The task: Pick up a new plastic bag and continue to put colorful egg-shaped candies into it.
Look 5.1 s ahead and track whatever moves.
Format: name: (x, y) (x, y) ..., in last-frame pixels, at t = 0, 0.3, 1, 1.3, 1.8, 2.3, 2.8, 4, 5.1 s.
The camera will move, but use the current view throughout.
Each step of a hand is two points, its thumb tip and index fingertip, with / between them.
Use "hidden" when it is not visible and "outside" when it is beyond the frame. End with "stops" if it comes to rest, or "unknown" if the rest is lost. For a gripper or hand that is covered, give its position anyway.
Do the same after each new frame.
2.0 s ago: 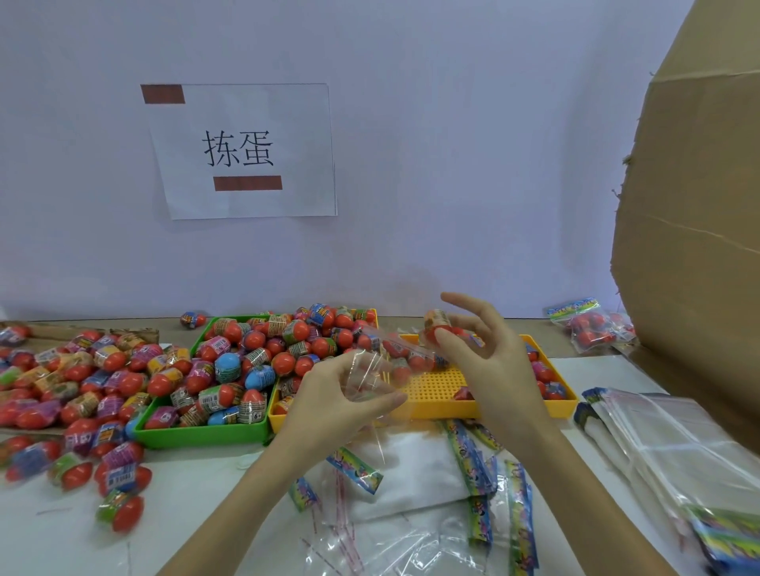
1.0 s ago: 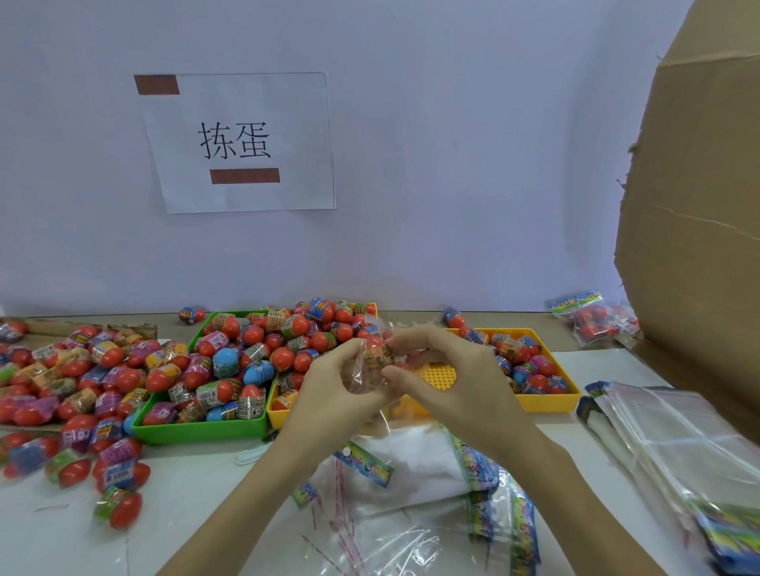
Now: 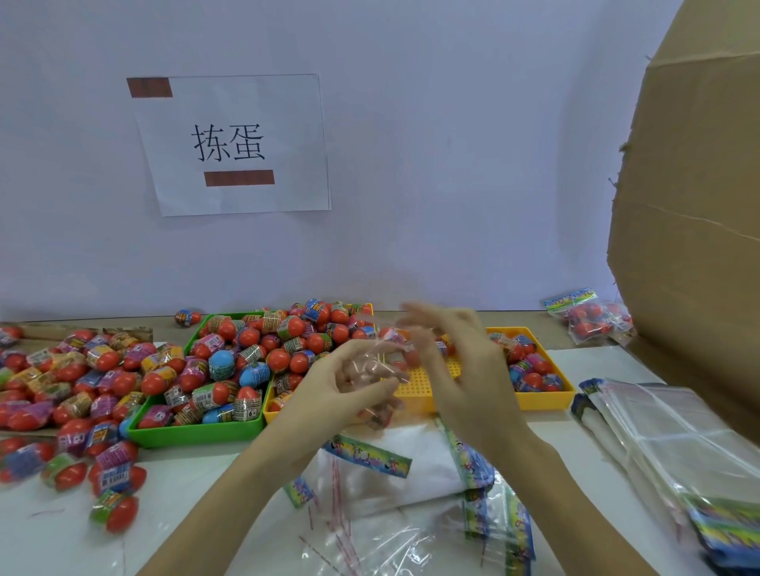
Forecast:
clear plastic bag with colorful header: (375, 404) (372, 390) (378, 399) (377, 396) (384, 398) (381, 407) (390, 408) (379, 410) (380, 403)
red egg candy with orange-brown wrapper: (379, 411) (368, 403) (374, 411) (373, 412) (378, 412) (379, 416) (383, 426) (373, 426) (378, 417)
red egg candy with pink wrapper: hidden hidden (450, 376) (447, 330) (458, 334) (445, 341) (432, 347) (416, 335) (394, 380)
left hand: (398, 380)/(396, 346) (385, 367)/(376, 333) (393, 375)/(389, 344) (392, 376)/(388, 344) (394, 378)/(389, 347) (395, 379)/(403, 351) (410, 390)/(411, 370) (410, 391)/(410, 363) (407, 377)/(407, 357)
right hand: (417, 328)/(405, 304) (447, 368)/(447, 365) (435, 371)/(443, 361) (448, 316)/(438, 308) (451, 324)/(457, 319) (422, 343)/(414, 340) (439, 329)/(426, 325) (419, 332)/(414, 314) (398, 358)/(404, 354)

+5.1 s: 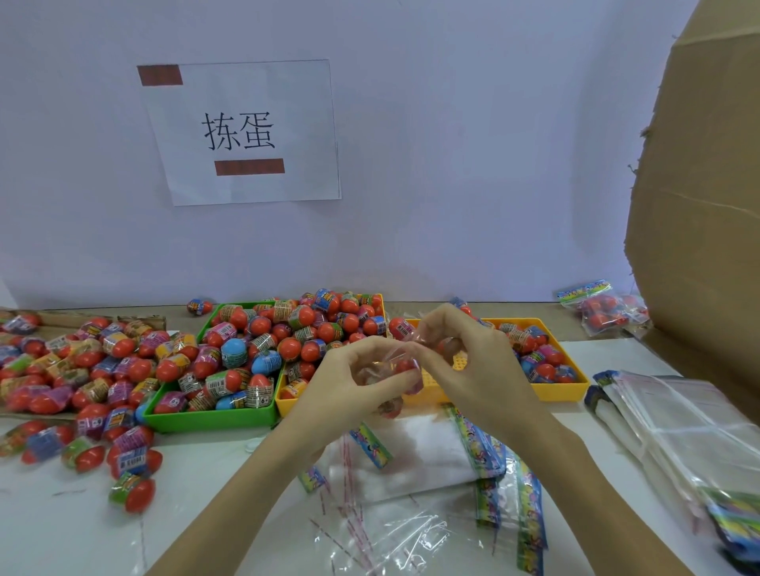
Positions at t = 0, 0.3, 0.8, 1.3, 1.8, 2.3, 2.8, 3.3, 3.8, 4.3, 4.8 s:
clear plastic bag with colorful header: (392, 392) (398, 388) (399, 379) (394, 367) (395, 368) (407, 371) (410, 375) (404, 367) (412, 381) (411, 385) (411, 397)
red egg candy with orange-brown wrapper: (389, 405) (391, 401) (387, 385) (385, 362) (381, 364) (393, 368) (397, 380) (389, 364) (381, 375) hidden hidden
red egg candy with pink wrapper: (406, 368) (414, 386) (412, 379) (412, 359) (411, 362) (431, 371) (421, 366) (426, 371) (431, 376) (423, 399) (421, 421)
left hand: (419, 366)/(419, 346) (419, 358)/(423, 357) (403, 342)/(406, 336) (429, 396)/(407, 325) (421, 384)/(395, 341) (433, 384)/(413, 343) (417, 406)/(390, 374) (411, 380)/(410, 348) (433, 379)/(417, 355) (432, 380)/(419, 353) (434, 397)/(427, 352)
right hand: (410, 347)/(417, 343) (417, 333)/(427, 332) (409, 356)/(421, 315) (420, 345)/(417, 303) (408, 356)/(418, 303) (450, 333)/(424, 306) (424, 343)/(416, 289) (414, 352)/(420, 293) (429, 341)/(415, 299) (430, 335)/(422, 279) (413, 348)/(393, 294)

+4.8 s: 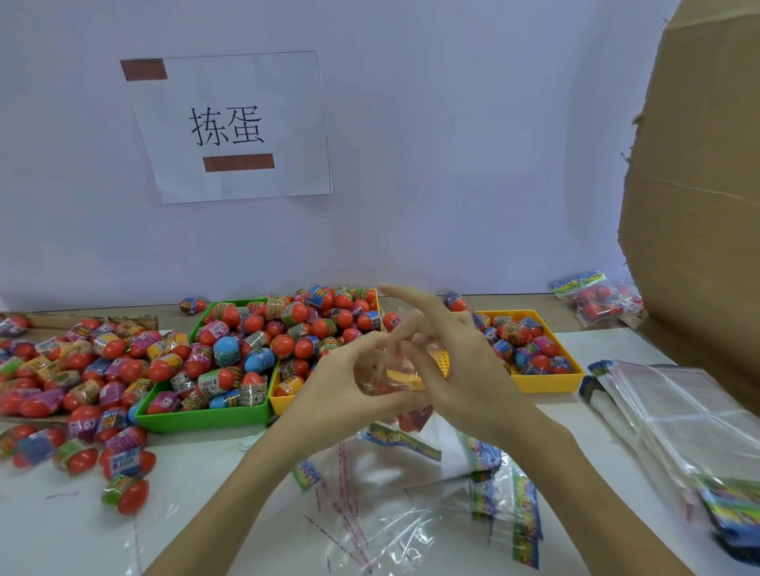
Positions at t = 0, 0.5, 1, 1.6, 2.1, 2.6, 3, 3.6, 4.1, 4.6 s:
clear plastic bag with colorful header: (404, 392) (385, 371) (374, 357) (374, 362) (379, 366) (391, 382) (392, 379) (380, 379) (380, 383) (384, 384)
red egg candy with pink wrapper: (414, 416) (390, 390) (378, 383) (383, 388) (393, 393) (402, 398) (401, 389) (391, 392) (394, 398) (397, 398)
red egg candy with green wrapper: hidden hidden hidden (452, 314) (403, 324) (375, 363) (373, 360) (365, 363) (370, 365) (374, 364)
red egg candy with printed wrapper: hidden hidden hidden hidden hidden hidden hidden hidden (466, 308) (410, 331)
left hand: (428, 391)/(420, 346) (412, 365)/(391, 347) (400, 360)/(375, 329) (402, 355)/(389, 330) (412, 359)/(398, 328) (394, 368)/(400, 337) (404, 352)/(394, 332) (399, 353)/(383, 336) (402, 360)/(387, 338) (407, 359)/(392, 331)
right hand: (406, 342)/(384, 288) (443, 309)/(438, 270) (407, 352)/(396, 350) (432, 313)/(450, 305) (406, 335)/(393, 306) (381, 363)/(390, 353) (412, 328)/(401, 323) (468, 351)/(475, 346) (451, 309)/(453, 292) (408, 336)/(403, 323)

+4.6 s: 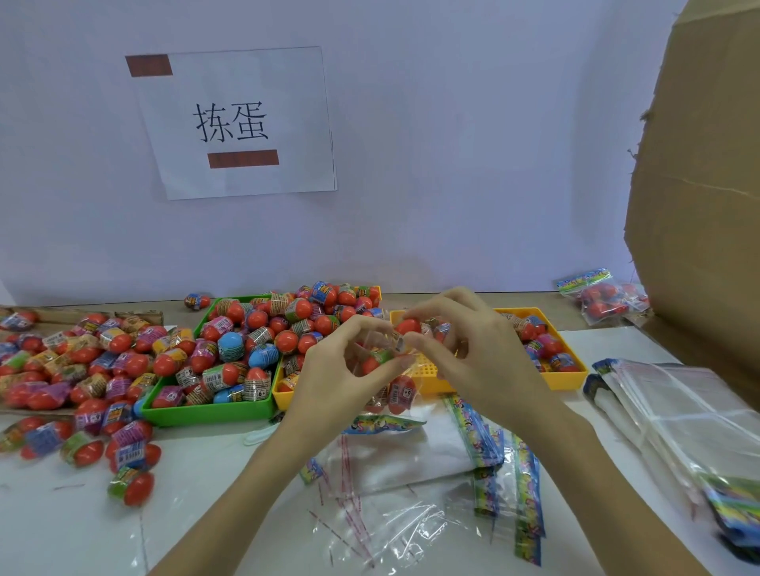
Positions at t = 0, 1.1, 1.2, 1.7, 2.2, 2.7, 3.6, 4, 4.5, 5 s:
clear plastic bag with colorful header: (387, 380) (388, 378) (391, 378) (408, 367) (409, 374) (397, 402) (395, 402) (396, 397) (391, 383) (383, 374)
red egg candy with orange-brown wrapper: hidden hidden hidden (398, 392) (401, 398) (384, 418) (380, 423) (380, 419) (375, 406) (364, 394)
red egg candy with pink wrapper: (400, 394) (401, 392) (404, 395) (426, 385) (431, 389) (412, 422) (408, 427) (406, 424) (405, 410) (394, 398)
red egg candy with green wrapper: (378, 360) hidden hidden (394, 363) (399, 368) (398, 392) (396, 395) (396, 395) (387, 382) (375, 374)
red egg candy with printed wrapper: (413, 328) (402, 356) (405, 358) (417, 344) (421, 352) (421, 364) (421, 387) (423, 384) (412, 370) (402, 360)
left hand: (411, 356)/(395, 328) (392, 336)/(378, 322) (394, 335)/(382, 324) (378, 333)/(388, 322) (369, 334)/(379, 334) (390, 339)/(402, 328) (391, 344)/(404, 323) (397, 341)/(406, 322) (373, 333)/(385, 324) (360, 327)/(371, 316)
right hand: (411, 332)/(406, 320) (407, 328)/(408, 332) (414, 327)/(410, 332) (434, 321)/(429, 321) (438, 318)/(437, 318) (402, 330)/(400, 314) (418, 325)/(414, 314) (419, 321)/(418, 321) (476, 292)/(474, 301) (480, 312)/(484, 312)

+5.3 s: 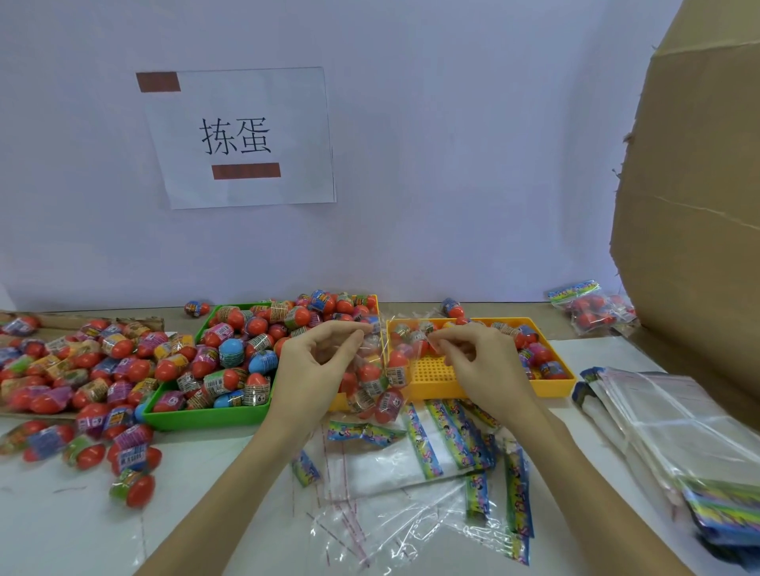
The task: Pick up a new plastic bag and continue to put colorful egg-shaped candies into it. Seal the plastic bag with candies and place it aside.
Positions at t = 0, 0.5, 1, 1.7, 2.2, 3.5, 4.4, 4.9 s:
clear plastic bag with colorful header: (378, 380) (375, 380) (389, 375) (389, 392) (390, 394) (382, 386) (387, 371) (394, 373)
red egg candy with pink wrapper: (388, 406) (388, 402) (406, 394) (406, 409) (405, 409) (394, 405) (400, 388) (409, 383)
red egg candy with green wrapper: (370, 380) (369, 378) (380, 371) (387, 385) (386, 387) (374, 376) (379, 370) (389, 374)
left hand: (359, 334)/(369, 325) (352, 331)/(363, 323) (353, 331)/(358, 328) (358, 351)/(365, 339) (352, 358)/(365, 346) (357, 359)/(365, 344) (362, 341)/(364, 321) (384, 349)/(388, 339)
right hand: (444, 341)/(431, 335) (415, 336)/(406, 342) (425, 335)/(421, 339) (424, 348)/(416, 339) (427, 347)/(420, 344) (422, 363)/(415, 350) (421, 354)/(428, 358) (423, 347)/(422, 348)

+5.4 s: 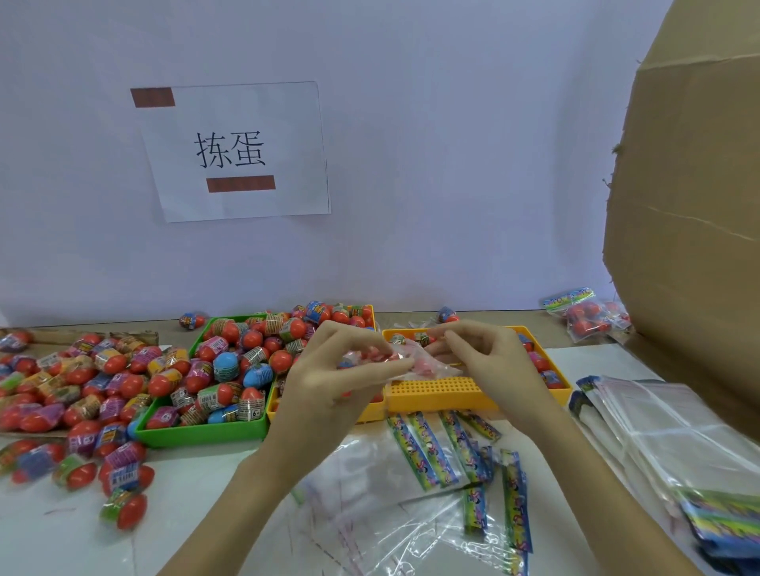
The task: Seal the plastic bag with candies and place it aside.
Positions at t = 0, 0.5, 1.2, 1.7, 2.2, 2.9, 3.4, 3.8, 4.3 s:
clear plastic bag with colorful header: (392, 359) (412, 342) (339, 336) (375, 360) (387, 378) (478, 309) (560, 306) stops
empty clear bag with colorful header: (368, 472) (368, 472) (368, 472) (368, 472) (368, 472) (368, 472) (368, 472) (378, 464) (366, 449)
left hand: (387, 369)/(404, 351) (380, 392)/(410, 370) (345, 334)/(325, 310) (371, 353)/(360, 323) (346, 336)/(359, 349) (334, 334)/(344, 337) (383, 370)/(384, 375) (429, 495)/(438, 441) (393, 401)/(408, 415)
right hand: (445, 333)/(428, 334) (433, 329)/(415, 331) (419, 360)/(400, 351) (413, 334)/(401, 334) (412, 338)/(404, 350) (502, 302)/(487, 317) (493, 326)/(493, 308) (448, 347)/(429, 345) (431, 355)/(413, 356)

